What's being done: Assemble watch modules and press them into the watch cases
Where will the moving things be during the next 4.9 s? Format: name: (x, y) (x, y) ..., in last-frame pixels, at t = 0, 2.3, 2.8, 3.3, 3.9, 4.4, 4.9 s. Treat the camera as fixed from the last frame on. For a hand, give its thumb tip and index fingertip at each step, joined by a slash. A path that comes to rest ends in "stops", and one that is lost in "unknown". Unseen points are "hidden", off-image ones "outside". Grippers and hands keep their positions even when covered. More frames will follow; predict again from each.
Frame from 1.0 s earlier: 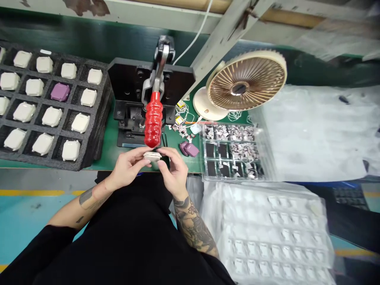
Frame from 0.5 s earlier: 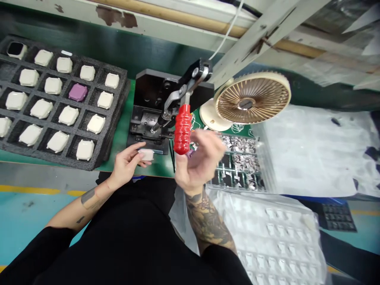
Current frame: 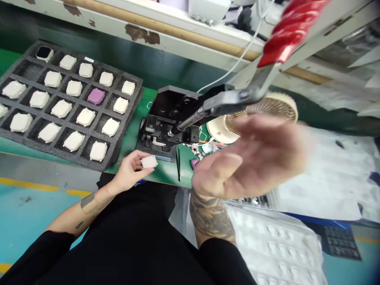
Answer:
red-handled press lever: (294, 28) (203, 142) (201, 148) stops
cream watch case with module: (45, 53) (51, 57) (90, 104) (150, 176) (167, 164) (166, 163) (163, 162)
black tweezers: (178, 164) (178, 164) (187, 167) (198, 170) (206, 183) (176, 169) (199, 174)
left hand: (154, 170)/(150, 159) (47, 53)/(33, 57) unknown
right hand: (216, 157)/(214, 128) (179, 154)/(219, 146) (179, 168)/(175, 160) (191, 173)/(192, 162) (188, 174)/(187, 170) (179, 170)/(176, 168) (193, 173)/(188, 171)

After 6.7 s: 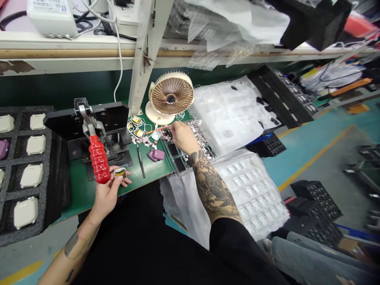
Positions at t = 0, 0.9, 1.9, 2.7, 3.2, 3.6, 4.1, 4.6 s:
cream watch case with module: (120, 173) (126, 179) (113, 174) (121, 174) (115, 179) (113, 178) (114, 178) (106, 182)
cream watch back cover: hidden hidden hidden (241, 207) (123, 178) (113, 177) (113, 176) (106, 181)
left hand: (121, 175)/(120, 171) (130, 180)/(131, 179) (124, 178)/(116, 173) (130, 180)/(119, 166) (122, 185)/(116, 169) (113, 182)/(115, 169) (111, 180)/(115, 173) (112, 188)/(106, 176)
right hand: (174, 130)/(170, 130) (130, 173)/(126, 174) (147, 181)/(147, 166) (247, 207)/(240, 199) (129, 181)/(124, 174) (120, 180)/(114, 172) (119, 174)/(115, 173) unknown

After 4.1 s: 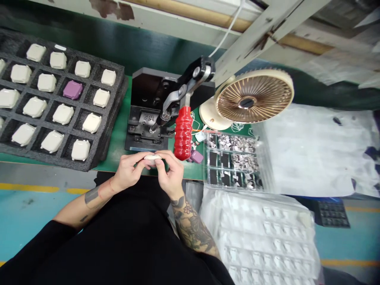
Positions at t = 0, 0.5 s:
cream watch case with module: (153, 158) (142, 158)
cream watch back cover: (153, 157) (142, 158)
left hand: (149, 159)/(154, 154) (147, 167)/(142, 153)

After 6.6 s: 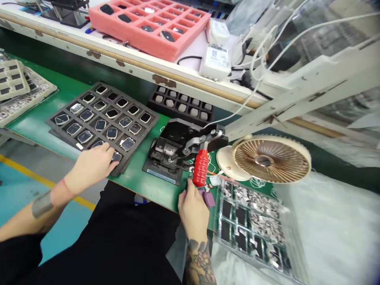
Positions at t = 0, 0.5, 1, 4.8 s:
black tweezers: (193, 193) (199, 207) (192, 205) (187, 182)
black foam tray of cream watch cases: (181, 104) (181, 104) (181, 104) (15, 90)
watch module with yellow battery: (116, 157) (112, 158) (158, 189) (156, 185)
left hand: (117, 161)/(112, 161) (116, 162)/(116, 160) (157, 190)/(169, 191) (43, 124)/(40, 111)
right hand: (186, 191)/(188, 179) (190, 198)/(189, 192) (189, 200)/(187, 190) (177, 186)/(183, 182)

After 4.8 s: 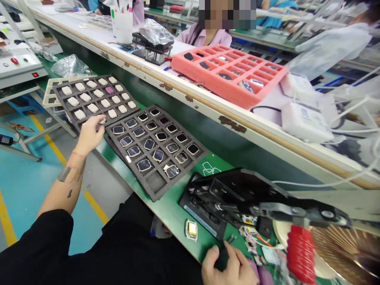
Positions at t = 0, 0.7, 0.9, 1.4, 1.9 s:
black foam tray of cream watch cases: (95, 100) (148, 116) stops
watch module with yellow battery: (118, 129) (130, 140) (196, 233) (187, 229) (180, 210)
left hand: (103, 130)/(105, 119) (130, 142)/(131, 145) (196, 225)/(195, 213) (194, 236)/(190, 216) (178, 214)/(180, 204)
right hand: (216, 243)/(226, 242) (220, 252)/(229, 245) (218, 248)/(225, 236) (217, 247)/(218, 243) (214, 245)/(217, 238)

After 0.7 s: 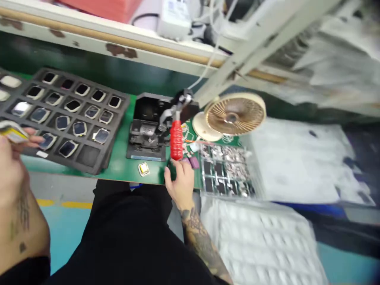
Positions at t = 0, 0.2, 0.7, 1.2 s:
watch module with yellow battery: (13, 132) (139, 170) (140, 170) (131, 161)
left hand: (12, 135)/(25, 137) (135, 165)/(136, 157) (144, 172)/(141, 159) (131, 165)/(131, 156)
right hand: (167, 167)/(171, 159) (167, 165)/(169, 155) (167, 165)/(167, 162) (159, 167)/(159, 161)

